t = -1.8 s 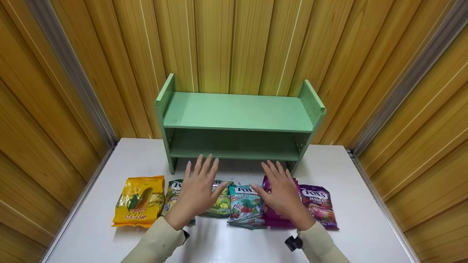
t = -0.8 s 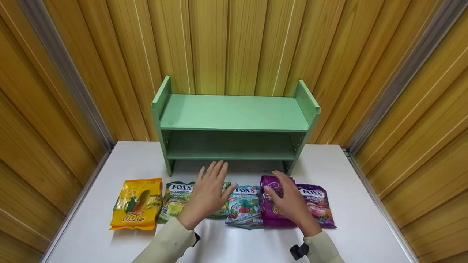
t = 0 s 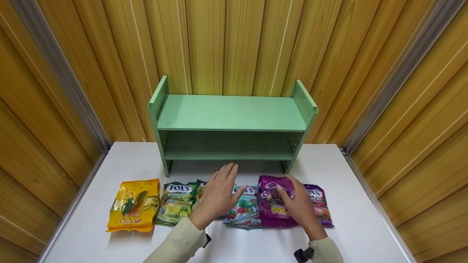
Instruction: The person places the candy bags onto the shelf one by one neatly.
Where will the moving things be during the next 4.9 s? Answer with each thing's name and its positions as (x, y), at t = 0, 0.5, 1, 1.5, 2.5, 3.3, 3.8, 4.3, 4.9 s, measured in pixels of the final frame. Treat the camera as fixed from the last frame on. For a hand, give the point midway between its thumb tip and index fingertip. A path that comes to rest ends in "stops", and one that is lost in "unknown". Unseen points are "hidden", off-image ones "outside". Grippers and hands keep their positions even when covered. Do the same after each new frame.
left hand: (245, 179) (250, 180) (255, 182) (261, 185) (271, 190) (276, 196) (281, 200) (285, 203) (290, 208)
right hand: (285, 183) (293, 184) (300, 187) (307, 191) (318, 198) (319, 202) (321, 204) (320, 207) (323, 209)

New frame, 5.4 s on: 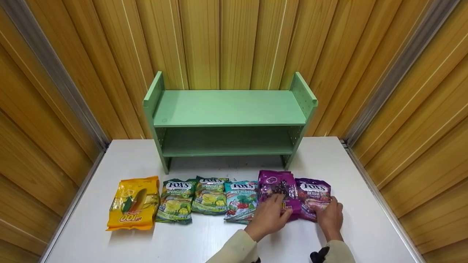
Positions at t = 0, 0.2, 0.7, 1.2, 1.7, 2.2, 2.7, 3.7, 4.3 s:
purple Fox's Berries candy bag: (314, 199) (315, 199) (318, 200) (321, 202) (324, 198) (328, 197) (327, 195) (314, 194) (307, 191)
left hand: (291, 204) (292, 205) (295, 202) (296, 200) (295, 200) (296, 200) (296, 200) (297, 195) (298, 192)
right hand: (328, 204) (328, 206) (331, 209) (332, 210) (335, 207) (341, 207) (338, 206) (326, 203) (318, 200)

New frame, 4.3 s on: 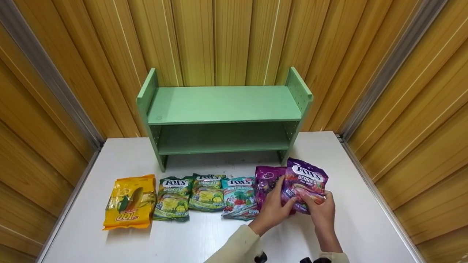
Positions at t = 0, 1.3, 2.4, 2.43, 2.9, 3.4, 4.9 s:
purple Fox's Berries candy bag: (303, 186) (291, 174) (293, 164) (293, 164) (289, 157) (282, 150) (268, 138)
left hand: (294, 187) (284, 174) (280, 171) (280, 171) (276, 167) (269, 161) (257, 150)
right hand: (314, 194) (310, 184) (310, 174) (310, 174) (307, 167) (300, 159) (287, 145)

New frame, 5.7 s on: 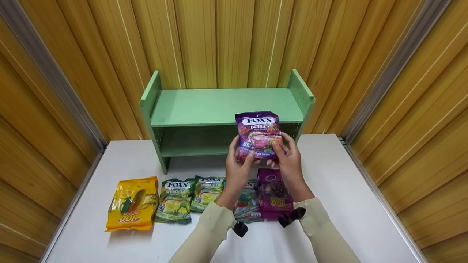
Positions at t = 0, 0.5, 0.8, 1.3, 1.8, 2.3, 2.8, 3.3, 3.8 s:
purple Fox's Berries candy bag: (258, 136) (254, 133) (252, 132) (248, 130) (245, 129) (241, 126) (239, 122) (236, 118) (240, 114)
left hand: (249, 145) (245, 144) (243, 143) (241, 143) (237, 141) (234, 138) (231, 134) (225, 130) (228, 126)
right hand: (282, 139) (279, 141) (276, 142) (273, 142) (269, 141) (265, 138) (261, 133) (259, 128) (263, 125)

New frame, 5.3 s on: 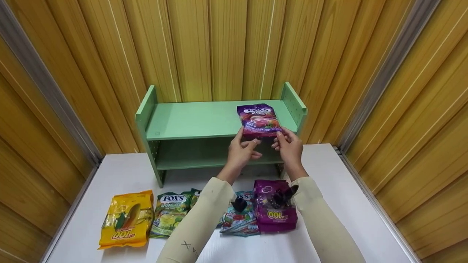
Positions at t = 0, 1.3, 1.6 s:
right hand: (283, 131) (293, 129) (293, 127)

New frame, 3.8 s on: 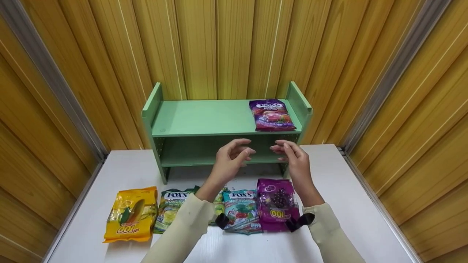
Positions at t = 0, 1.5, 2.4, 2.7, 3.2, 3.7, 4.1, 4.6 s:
left hand: (254, 148) (246, 166) (222, 172) (216, 175) (209, 178) (201, 182) (192, 186) (186, 190)
right hand: (285, 145) (266, 164) (261, 169) (257, 171) (245, 173) (235, 178) (229, 184) (220, 193)

